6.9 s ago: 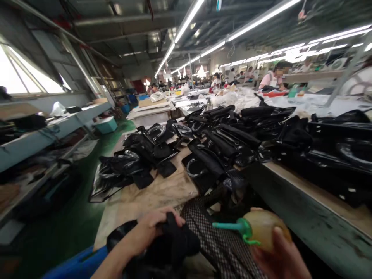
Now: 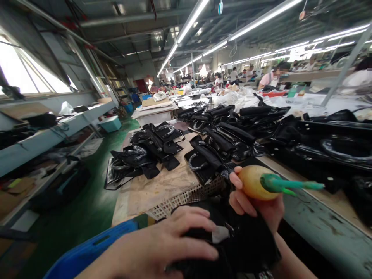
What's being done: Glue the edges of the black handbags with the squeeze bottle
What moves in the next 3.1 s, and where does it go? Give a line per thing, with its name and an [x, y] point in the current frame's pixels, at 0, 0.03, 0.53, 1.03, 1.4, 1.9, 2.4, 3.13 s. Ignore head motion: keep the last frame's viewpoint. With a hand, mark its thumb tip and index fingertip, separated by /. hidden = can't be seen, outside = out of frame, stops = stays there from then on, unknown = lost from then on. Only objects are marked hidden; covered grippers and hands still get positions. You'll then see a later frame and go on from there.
amber squeeze bottle with green nozzle: [259, 183] [257, 184] [259, 177] [222, 184] [254, 187] [269, 233] [266, 228] [259, 224]
black crocodile-pattern handbag: [224, 244] [222, 246] [218, 241] [182, 235] [190, 235] [190, 263] [196, 244] [193, 243]
left hand: [189, 269]/[209, 254] [183, 258]/[206, 232] [211, 224]/[209, 221] [228, 237]/[236, 225] [184, 200]/[192, 201] [204, 211]/[207, 218] [205, 207]/[208, 209] [202, 205]/[206, 208]
right hand: [278, 178]/[242, 171] [277, 178]/[241, 172] [275, 172]/[246, 168] [228, 176]/[216, 187] [261, 183]/[251, 182] [269, 228]/[266, 217] [263, 226]/[264, 213] [257, 221]/[258, 213]

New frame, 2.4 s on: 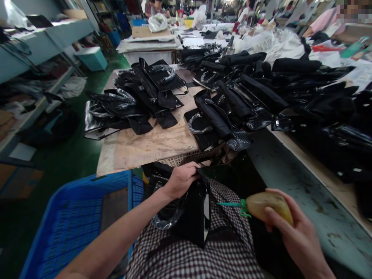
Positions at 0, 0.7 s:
amber squeeze bottle with green nozzle: [266, 208] [257, 201]
right hand: [265, 207]/[267, 192] [257, 199]/[257, 189]

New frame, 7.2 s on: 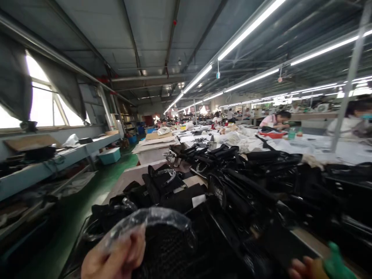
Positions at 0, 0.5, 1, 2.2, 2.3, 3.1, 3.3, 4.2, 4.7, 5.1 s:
black crocodile-pattern handbag: [174, 252] outside hidden hidden hidden outside hidden outside outside outside

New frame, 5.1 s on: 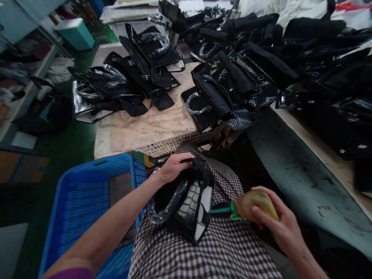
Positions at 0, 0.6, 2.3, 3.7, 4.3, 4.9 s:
amber squeeze bottle with green nozzle: [254, 206] [256, 202] [250, 189] [240, 178] [241, 184] [243, 182]
black crocodile-pattern handbag: [183, 200] [184, 200] [168, 177] stops
left hand: [196, 164]/[198, 166] [196, 164]/[198, 166] [177, 185]/[185, 187] [175, 187]/[181, 189] stops
right hand: [251, 206]/[254, 191] [254, 201]/[257, 189] [248, 186]/[251, 177] [238, 183]/[243, 170] [239, 187]/[242, 175] [240, 184]/[246, 173]

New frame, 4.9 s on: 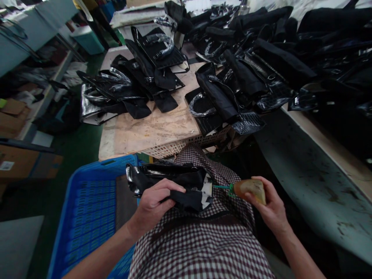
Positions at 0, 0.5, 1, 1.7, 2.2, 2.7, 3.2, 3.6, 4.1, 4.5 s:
amber squeeze bottle with green nozzle: [249, 191] [252, 200] [254, 206] [250, 212] [251, 217] [251, 212] [249, 218] [249, 211] [257, 213] [276, 210]
black crocodile-pattern handbag: [171, 185] [168, 194] [167, 193] [168, 196] [169, 195] [168, 193] [169, 194] [170, 191] [171, 187] [173, 184]
left hand: [176, 195]/[182, 197] [174, 214]/[180, 213] [173, 211]/[180, 212] [177, 218]/[183, 217] [177, 218]/[182, 218] [177, 216]/[183, 215] [178, 216]/[184, 216] [178, 213]/[185, 212] [175, 203]/[183, 203] [165, 190]/[171, 189]
right hand: [246, 193]/[252, 181] [250, 198]/[253, 188] [251, 206]/[258, 194] [248, 209]/[252, 201] [249, 213]/[252, 205] [249, 209]/[254, 202] [248, 214]/[248, 206] [247, 210]/[253, 203] [259, 210]/[255, 204] [287, 205]/[260, 197]

